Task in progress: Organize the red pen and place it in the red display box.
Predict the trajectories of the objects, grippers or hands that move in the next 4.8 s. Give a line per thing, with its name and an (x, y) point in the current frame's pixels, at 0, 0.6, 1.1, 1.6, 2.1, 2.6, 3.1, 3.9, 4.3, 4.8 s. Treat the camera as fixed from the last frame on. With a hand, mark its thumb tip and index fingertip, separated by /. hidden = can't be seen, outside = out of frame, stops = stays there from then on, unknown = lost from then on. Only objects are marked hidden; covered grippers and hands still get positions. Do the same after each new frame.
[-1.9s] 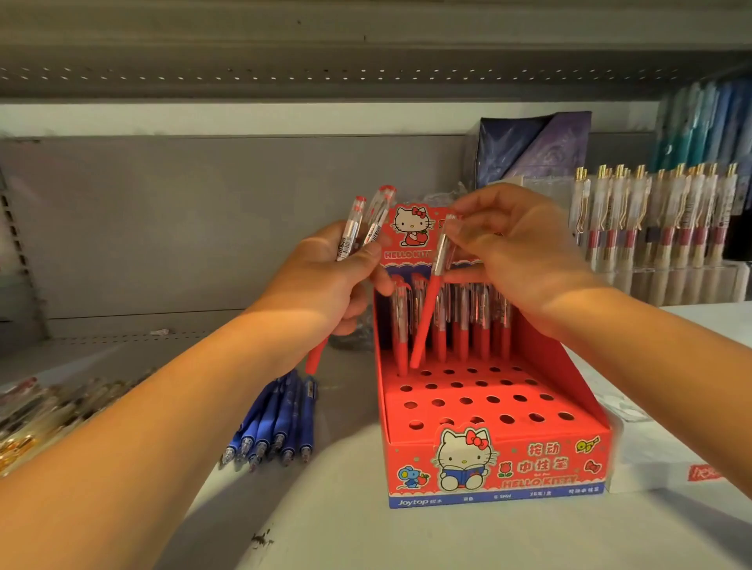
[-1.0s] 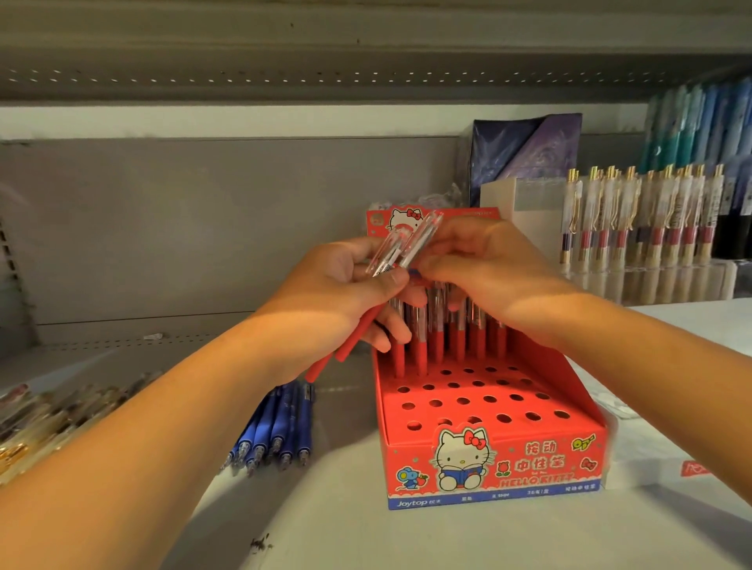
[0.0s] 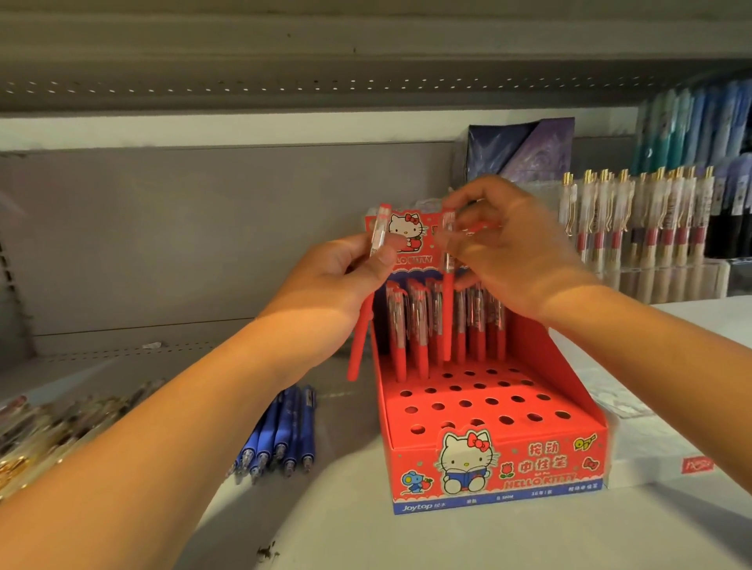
red pen with clear cap: (448, 286) (445, 304) (443, 329) (444, 331) (444, 331) (444, 331) (444, 331) (444, 331) hidden hidden
red pen with clear cap: (369, 293) (382, 299) (391, 309) (406, 322) (462, 297) (473, 302) (466, 321) (487, 334) hidden hidden
left hand: (392, 244)/(417, 245) (390, 251)/(408, 243) (406, 261)/(402, 237) (432, 276)/(407, 248) (382, 344)/(384, 323) (381, 356)/(389, 327) (384, 355)/(393, 331) (341, 331)/(341, 312) (81, 439)/(100, 411) outside
right hand: (431, 235)/(438, 208) (425, 260)/(443, 233) (420, 282)/(446, 291) (409, 255)/(409, 231) (452, 241)/(445, 225) (461, 243)/(465, 233) (458, 276)/(456, 266) (402, 300)/(378, 276) (235, 392)/(211, 366) outside

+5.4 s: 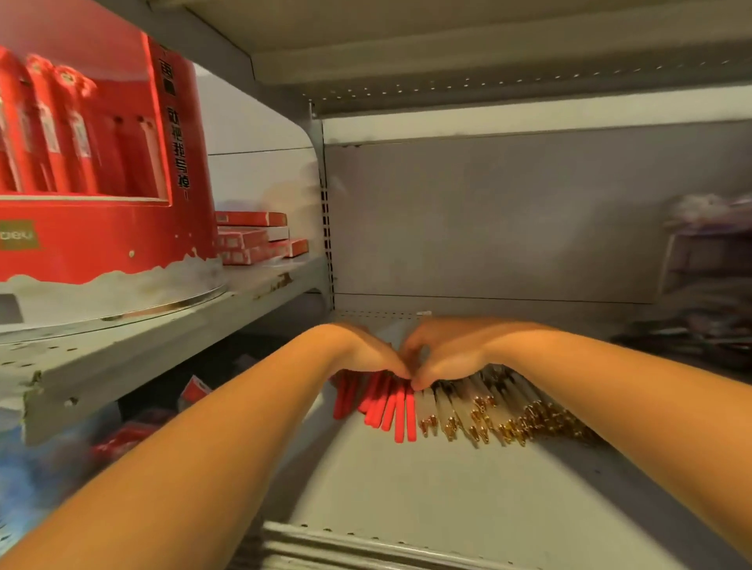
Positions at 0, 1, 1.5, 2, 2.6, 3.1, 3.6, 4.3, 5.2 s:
bunch of red pens: (382, 397) (376, 400) (363, 379) (380, 348) (468, 318) outside outside outside outside
red pen with clear cap: hidden hidden hidden hidden (557, 295) outside outside outside outside
left hand: (411, 370)/(390, 380) (397, 395)/(387, 423) (364, 383)/(361, 352) (404, 341)/(403, 353) (507, 298)/(498, 326) outside outside outside outside
right hand: (406, 385)/(391, 376) (416, 380)/(394, 390) (410, 382)/(396, 388) (403, 326)/(403, 334) (558, 285)/(570, 262) outside outside outside outside

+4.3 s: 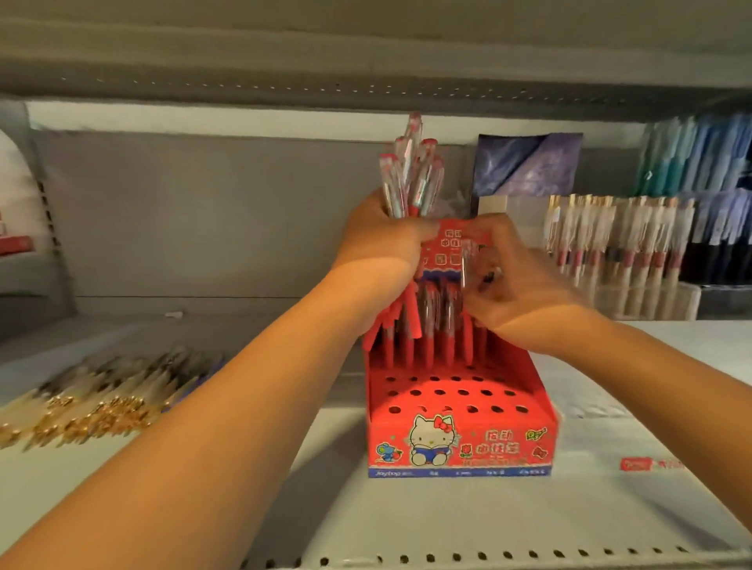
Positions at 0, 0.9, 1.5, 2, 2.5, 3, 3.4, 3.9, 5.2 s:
bunch of red pens: (402, 235) (394, 285) (415, 310) (383, 292) (376, 285) (381, 288) (384, 283) (362, 256) (365, 255)
red pen with clear cap: (468, 303) (475, 324) (477, 326) (477, 326) (477, 326) (477, 326) hidden hidden hidden
red pen with clear cap: hidden hidden hidden (509, 291) (502, 312) (500, 327) (502, 336) hidden hidden
red pen with clear cap: hidden hidden hidden hidden hidden hidden hidden (407, 283) (399, 334)
left hand: (434, 224)/(433, 216) (435, 267)/(432, 279) (467, 292)/(462, 308) (424, 278)/(415, 276) (414, 268)/(412, 275) (420, 269)/(417, 282) (424, 264)/(437, 278) (388, 242)/(397, 242) (392, 232)/(397, 257)
right hand: (459, 291)/(459, 232) (474, 295)/(472, 292) (460, 264)/(470, 239) (502, 255)/(514, 221) (487, 283)/(495, 250) (506, 288)/(492, 293) (410, 266)/(424, 265) (427, 246)/(424, 232) (419, 291)/(397, 288)

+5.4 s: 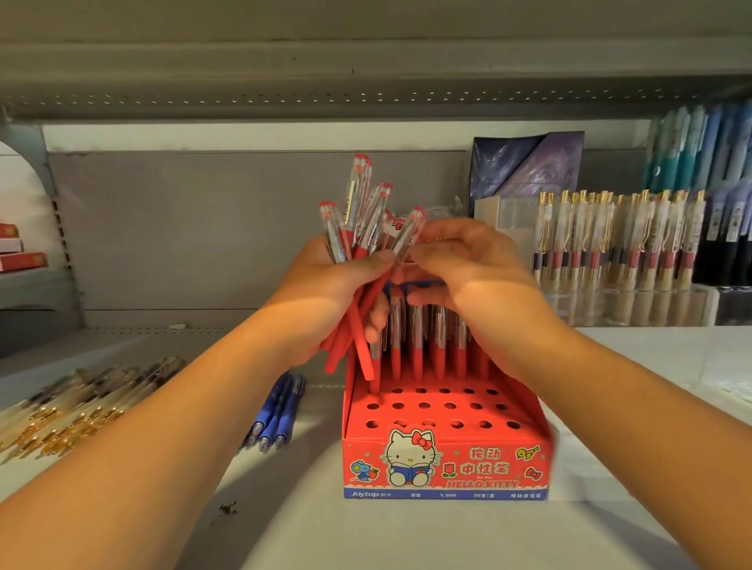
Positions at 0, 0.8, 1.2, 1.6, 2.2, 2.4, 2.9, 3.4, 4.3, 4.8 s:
bunch of red pens: (356, 270) (332, 254) (344, 268) (344, 262) (364, 263) (364, 263) (355, 259) (364, 261) (376, 269) (365, 255)
red pen with clear cap: (378, 282) (431, 251) (415, 318) (400, 337) stops
red pen with clear cap: hidden hidden hidden hidden (376, 289) (391, 282) (430, 315) (422, 335) (421, 342) (421, 342)
red pen with clear cap: hidden hidden hidden hidden hidden hidden (367, 284) (375, 290) (386, 307) (424, 282)
left hand: (391, 254)/(395, 273) (370, 232)/(376, 249) (378, 208)/(370, 259) (372, 249)/(359, 274) (399, 261)/(394, 275) (395, 252)/(395, 270) (385, 243)/(384, 243) (395, 243)/(399, 235) (417, 266)/(420, 248) (394, 245)/(405, 249)
right hand: (409, 253)/(408, 237) (477, 219)/(494, 194) (423, 266)/(420, 244) (403, 300)/(389, 277) (417, 234)/(431, 231) (433, 231)/(444, 224) (427, 250)/(430, 239) (417, 280)/(417, 262) (413, 241)/(421, 238) (455, 231)/(464, 209)

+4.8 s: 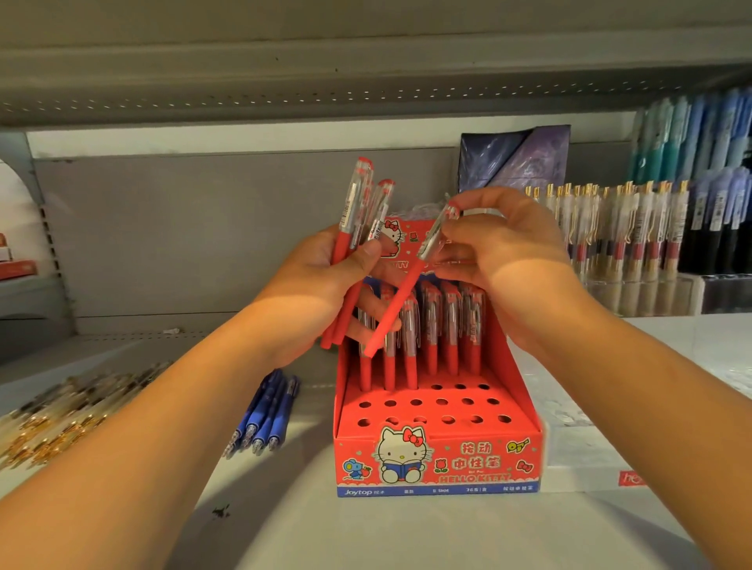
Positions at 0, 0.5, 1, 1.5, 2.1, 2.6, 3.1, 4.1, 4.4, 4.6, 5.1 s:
bunch of red pens: (351, 254) (345, 249) (343, 252) (356, 262) (359, 270) (353, 269) (373, 281) (382, 285) hidden hidden hidden
red pen with clear cap: (410, 280) (446, 305) (437, 325) (433, 335) stops
red pen with clear cap: hidden hidden (353, 261) (375, 269) (409, 267) (453, 274) (459, 316) (457, 338) stops
red pen with clear cap: hidden hidden hidden hidden hidden hidden hidden (388, 296) (426, 262) (480, 297) (489, 313)
red pen with clear cap: hidden hidden hidden hidden hidden hidden hidden hidden (376, 270) (372, 263) (390, 278)
left hand: (380, 243)/(392, 247) (373, 235)/(381, 236) (360, 249)/(378, 250) (386, 256)/(393, 275) (398, 265)/(412, 274) (374, 262)/(396, 260) (395, 271)/(407, 280) (407, 279)/(419, 301) (401, 262)/(425, 270) (397, 264)/(417, 264) (401, 270)/(408, 277)
right hand: (441, 227)/(448, 205) (448, 243)/(445, 230) (433, 267)/(435, 258) (430, 267)/(424, 279) (441, 203)/(470, 189) (459, 199)/(474, 190) (437, 255)/(454, 249) (424, 252)/(426, 228) (473, 224)/(479, 207) (489, 229)/(501, 204) (476, 263)/(497, 241)

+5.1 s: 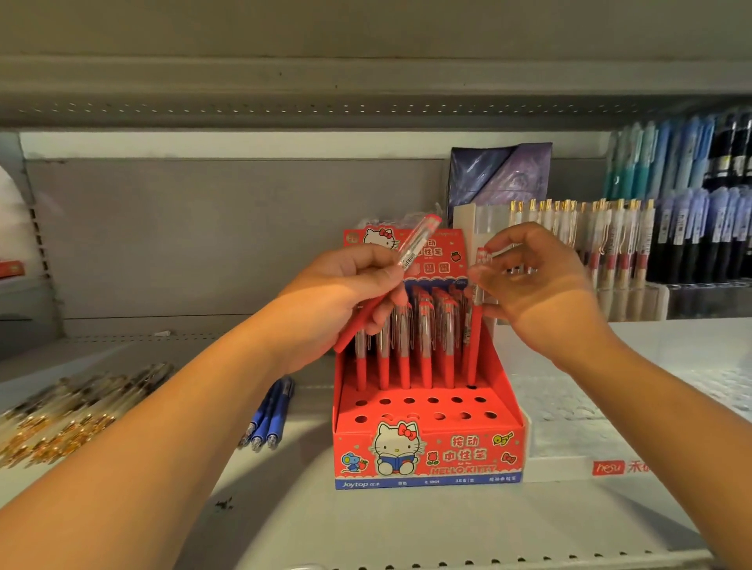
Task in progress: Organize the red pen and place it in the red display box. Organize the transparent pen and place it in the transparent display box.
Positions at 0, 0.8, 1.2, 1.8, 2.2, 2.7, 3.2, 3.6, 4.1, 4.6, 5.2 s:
red pen with clear cap: (477, 317) (481, 324) (470, 336) (466, 348) hidden hidden hidden hidden hidden hidden hidden
red pen with clear cap: (387, 283) (380, 292) (373, 296) (388, 318) (375, 321) (362, 349) (359, 353) (333, 369) hidden hidden hidden
left hand: (397, 276)/(403, 283) (394, 286)/(407, 239) (393, 268)/(408, 250) (400, 292)/(400, 268) (340, 374)/(329, 333) (342, 416)/(346, 362) (338, 412)/(336, 363) (131, 400)/(142, 373) outside (60, 408)/(3, 454) (49, 416)/(5, 440)
right hand: (466, 271)/(485, 251) (473, 281)/(489, 264) (464, 304)/(469, 305) (395, 268)/(401, 242) (383, 271)/(388, 247) (365, 306)/(358, 286) (368, 328)/(357, 304) (177, 404)/(181, 379) outside/(9, 400) outside/(3, 431) outside/(11, 449)

